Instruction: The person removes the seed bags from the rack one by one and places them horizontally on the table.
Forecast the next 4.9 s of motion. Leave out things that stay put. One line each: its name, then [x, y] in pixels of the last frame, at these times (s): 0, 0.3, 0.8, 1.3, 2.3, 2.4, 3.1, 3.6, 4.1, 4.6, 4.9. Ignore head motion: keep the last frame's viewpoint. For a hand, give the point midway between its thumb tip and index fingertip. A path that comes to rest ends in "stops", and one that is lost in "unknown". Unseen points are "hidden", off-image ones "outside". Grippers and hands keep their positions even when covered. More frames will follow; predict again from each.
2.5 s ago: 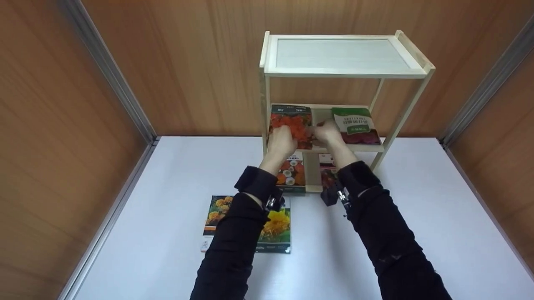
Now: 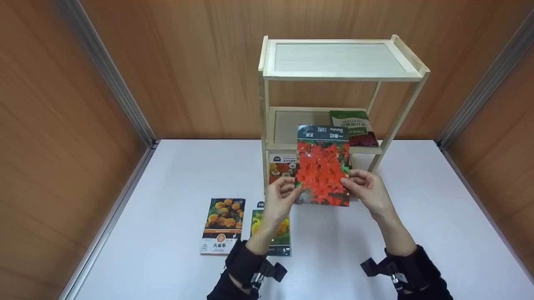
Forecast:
red flower seed bag: [323, 165] [319, 184] [313, 205] [317, 217] [317, 225] [316, 222] [310, 216] [314, 228] [317, 237] [315, 220] [310, 216]
left hand: [295, 185] [294, 204] [289, 221] [290, 228] [282, 221] [282, 219] [287, 222] [286, 228] [289, 230] [292, 223] [304, 229]
right hand: [339, 179] [335, 198] [327, 217] [334, 218] [346, 216] [345, 215] [340, 222] [340, 225] [342, 230] [344, 225] [338, 227]

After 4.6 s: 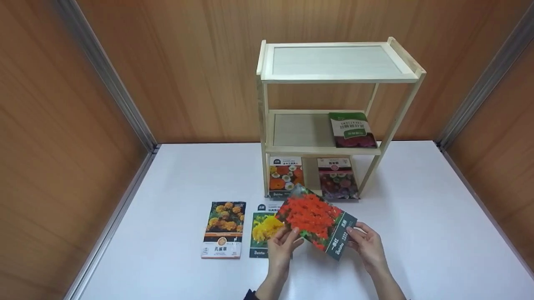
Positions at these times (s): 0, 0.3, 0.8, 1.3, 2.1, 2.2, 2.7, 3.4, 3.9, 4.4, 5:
red flower seed bag: [315, 222] [311, 218] [314, 219] [322, 231] stops
left hand: [293, 225] [305, 231] [303, 233] [304, 239] [300, 238] [299, 238] [298, 236] [296, 237] [299, 235] [305, 205] [323, 152]
right hand: [345, 227] [339, 228] [336, 235] [337, 240] [337, 244] [336, 244] [333, 241] [332, 240] [337, 236] [348, 213] [358, 150]

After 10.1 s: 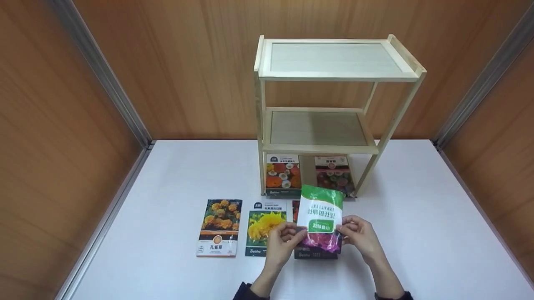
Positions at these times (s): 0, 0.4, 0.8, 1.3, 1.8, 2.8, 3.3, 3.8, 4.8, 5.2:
green and white impatiens seed bag: [320, 217] [318, 209] [317, 209] [320, 221] [322, 226] [313, 210] [320, 226] [325, 239] [345, 234] [353, 232]
left hand: [299, 230] [309, 225] [308, 227] [304, 235] [298, 233] [305, 221] [303, 230] [305, 237] [323, 241] [332, 238]
right hand: [334, 226] [332, 220] [329, 222] [339, 219] [341, 226] [332, 222] [337, 227] [337, 238] [358, 238] [368, 235]

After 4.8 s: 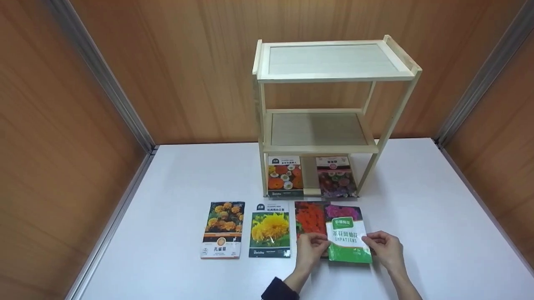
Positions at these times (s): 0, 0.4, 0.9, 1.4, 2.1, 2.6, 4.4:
green and white impatiens seed bag: [347, 233] [356, 231] [359, 228] stops
left hand: [325, 241] [335, 237] [341, 236] [341, 238] [310, 218] [284, 195] [276, 194]
right hand: [361, 237] [370, 234] [375, 231] [377, 233] [349, 217] [311, 194] [311, 186]

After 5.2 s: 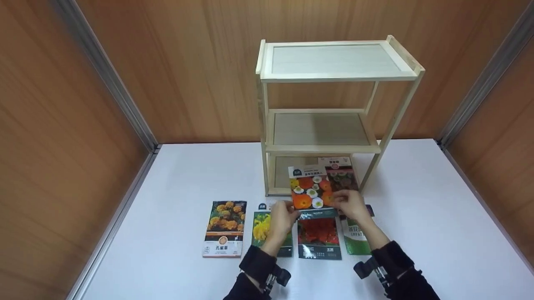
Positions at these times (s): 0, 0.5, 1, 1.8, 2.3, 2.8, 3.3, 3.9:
orange and white poppy seed bag: [312, 192] [331, 218] [356, 232] [396, 228] [408, 231] stops
left hand: [293, 208] [312, 237] [338, 251] [377, 245] [389, 247] [392, 247] [394, 253] [361, 225]
right hand: [329, 201] [348, 227] [375, 243] [417, 243] [429, 242] [427, 243] [431, 243] [399, 223]

